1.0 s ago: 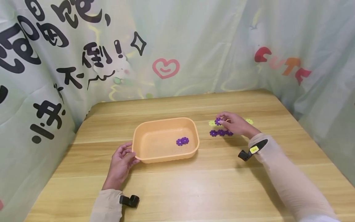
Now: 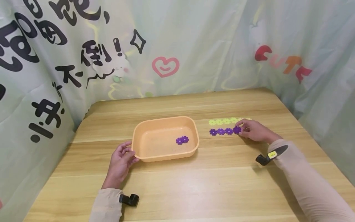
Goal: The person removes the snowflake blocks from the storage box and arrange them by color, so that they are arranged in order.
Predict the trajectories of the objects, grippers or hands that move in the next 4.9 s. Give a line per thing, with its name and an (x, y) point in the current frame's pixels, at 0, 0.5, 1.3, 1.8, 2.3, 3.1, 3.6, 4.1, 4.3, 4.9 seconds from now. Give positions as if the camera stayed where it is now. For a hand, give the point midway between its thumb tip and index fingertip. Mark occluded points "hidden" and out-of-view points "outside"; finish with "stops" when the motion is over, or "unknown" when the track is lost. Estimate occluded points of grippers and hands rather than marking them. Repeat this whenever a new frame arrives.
purple snowflake block: (184, 139) (184, 139) (184, 139) (184, 139) (184, 139) (184, 139) (167, 140) (162, 140) stops
purple snowflake block: (179, 141) (179, 141) (179, 141) (179, 141) (179, 141) (179, 141) (163, 140) (158, 143) stops
right hand: (241, 131) (241, 132) (234, 125) (218, 122) (197, 123) (177, 134) (164, 136) (167, 134) (167, 137) (166, 141)

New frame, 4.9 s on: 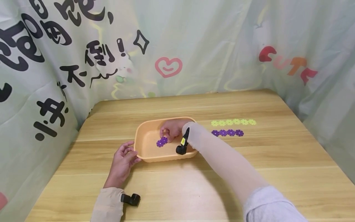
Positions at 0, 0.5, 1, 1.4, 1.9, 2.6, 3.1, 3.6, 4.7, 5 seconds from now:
purple snowflake block: (164, 141) (166, 139) (169, 136) (171, 132) (175, 127) (186, 120) (195, 118) (205, 116) (231, 120) (237, 121)
right hand: (168, 141) (170, 140) (172, 140) (172, 136) (176, 129) (188, 122) (197, 119) (207, 118) (234, 122) (240, 124)

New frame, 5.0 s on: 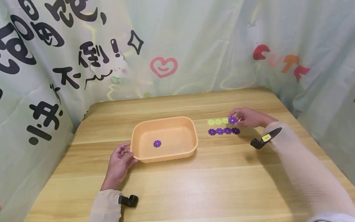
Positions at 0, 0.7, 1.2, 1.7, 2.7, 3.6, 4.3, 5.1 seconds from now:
purple snowflake block: (232, 120) (242, 126) (244, 129) stops
right hand: (235, 122) (246, 129) (247, 131) (246, 131) (234, 123) (192, 122) (169, 130) (162, 141)

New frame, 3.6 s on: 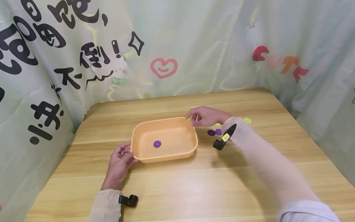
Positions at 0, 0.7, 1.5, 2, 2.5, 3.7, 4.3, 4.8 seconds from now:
purple snowflake block: (157, 144) (157, 144) (157, 144) (157, 144) (157, 144) (165, 136) (175, 130) (184, 122)
right hand: (192, 122) (169, 131) (162, 141) (160, 143) (160, 145) (166, 138) (175, 130) (186, 124)

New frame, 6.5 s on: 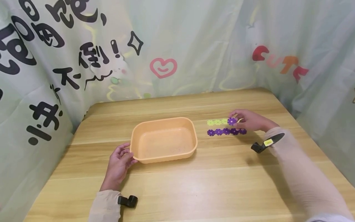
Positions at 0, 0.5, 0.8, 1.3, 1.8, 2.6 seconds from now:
purple snowflake block: (232, 121) (244, 125) (248, 127) (251, 129) stops
right hand: (235, 123) (247, 126) (251, 128) (254, 131) stops

